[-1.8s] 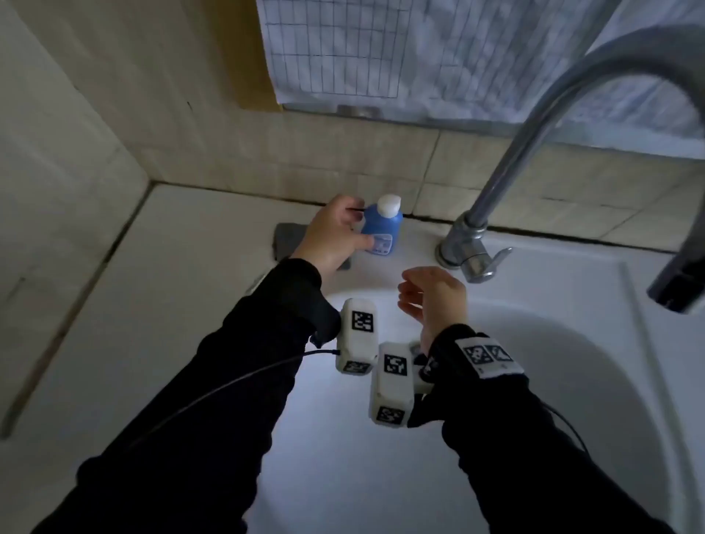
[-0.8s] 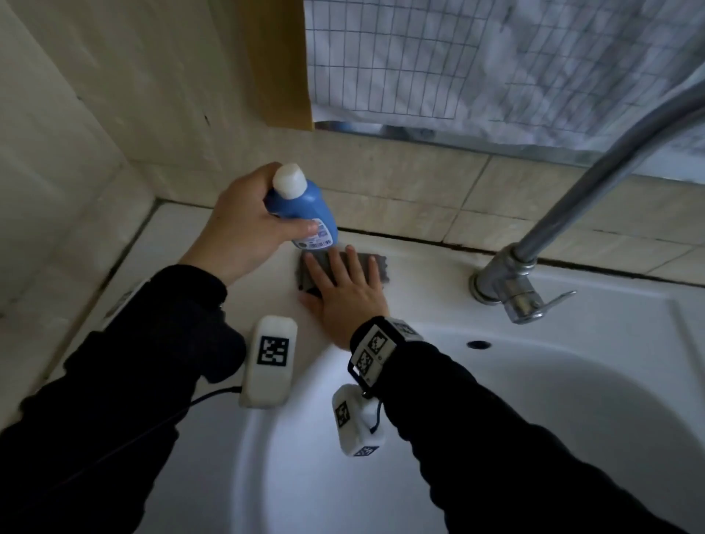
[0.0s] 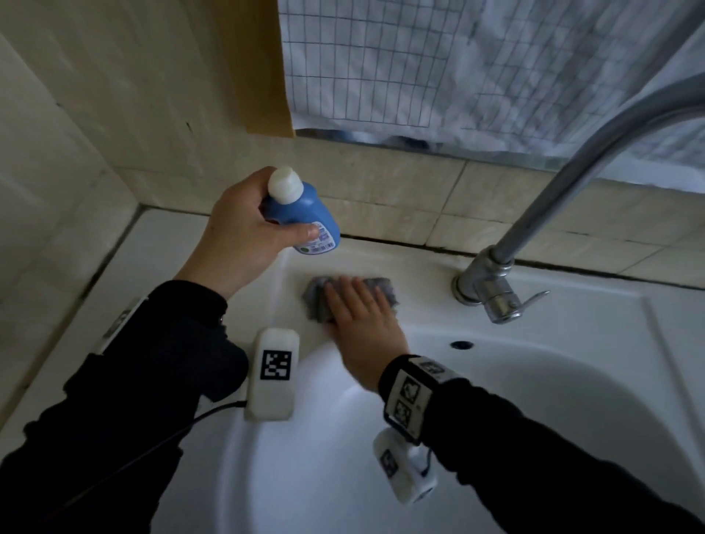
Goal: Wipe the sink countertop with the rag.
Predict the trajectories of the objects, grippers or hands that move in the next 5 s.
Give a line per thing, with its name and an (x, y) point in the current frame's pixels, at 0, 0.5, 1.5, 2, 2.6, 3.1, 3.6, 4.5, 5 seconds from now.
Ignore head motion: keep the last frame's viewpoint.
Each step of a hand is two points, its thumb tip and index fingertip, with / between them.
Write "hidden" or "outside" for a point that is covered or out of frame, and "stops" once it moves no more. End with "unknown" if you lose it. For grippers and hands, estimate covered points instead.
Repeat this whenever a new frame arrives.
blue cleaner bottle with white cap: (301, 214) (297, 224) (350, 230) (408, 261) (404, 267) stops
gray rag: (349, 297) (366, 268) (403, 292) (357, 289) (302, 285) (221, 335) (216, 303) (111, 309) (83, 288)
left hand: (322, 227)/(306, 191) (317, 236)/(302, 202) (374, 246)/(359, 213) (415, 274)/(415, 245) (299, 238)/(294, 228) (143, 296)/(134, 297) (97, 344)/(85, 350) (50, 364)/(42, 372) (21, 378)/(2, 395)
right hand: (334, 328)/(337, 301) (327, 269)/(355, 238) (398, 319)/(404, 285) unknown

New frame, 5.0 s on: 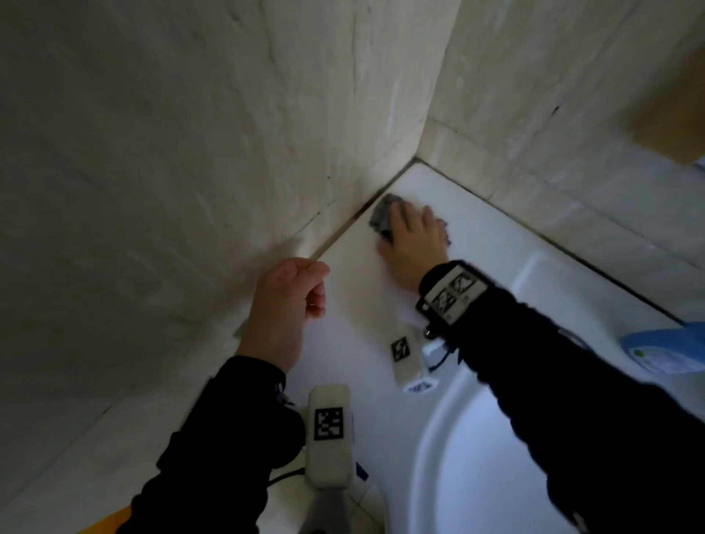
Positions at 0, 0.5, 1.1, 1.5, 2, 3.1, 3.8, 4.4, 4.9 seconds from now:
gray rag: (399, 220) (342, 354) (396, 452) (457, 361) (468, 388) outside outside outside outside
left hand: (326, 267)/(322, 275) (319, 287)/(315, 301) (400, 361)/(400, 375) (451, 373)/(452, 369) (446, 407)/(459, 394) outside outside outside outside
right hand: (379, 239)/(394, 204) (316, 406)/(296, 341) (408, 510)/(387, 453) (443, 386)/(457, 324) (528, 391)/(540, 334) outside unknown

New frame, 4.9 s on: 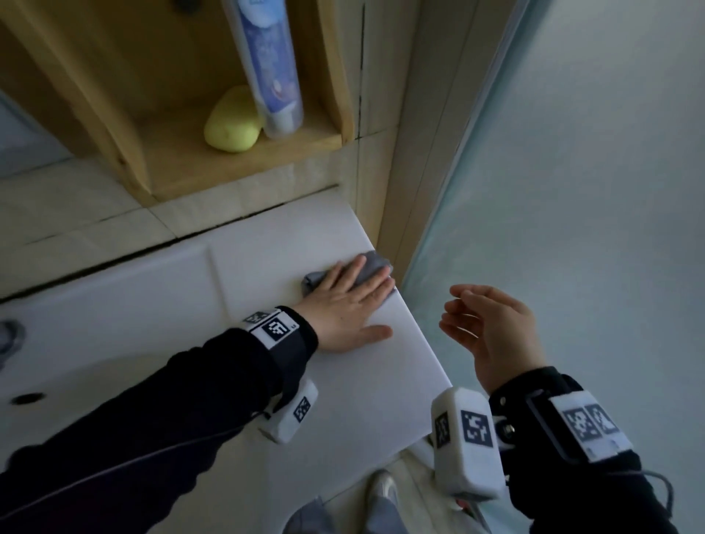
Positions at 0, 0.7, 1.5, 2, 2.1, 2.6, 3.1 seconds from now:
gray rag: (350, 276) (180, 258) (61, 321) (172, 310) (177, 312) (164, 327) (93, 405)
left hand: (389, 329)/(391, 279) (210, 280)/(194, 243) (100, 331)/(66, 302) (200, 339)/(183, 292) (203, 340)/(191, 293) (140, 338)/(121, 329) (72, 409)/(39, 410)
right hand: (461, 297)/(448, 292) (332, 283)/(314, 282) (242, 309)/(219, 310) (249, 328)/(225, 327) (245, 332)/(221, 331) (205, 373)/(182, 377) (120, 416)/(125, 377)

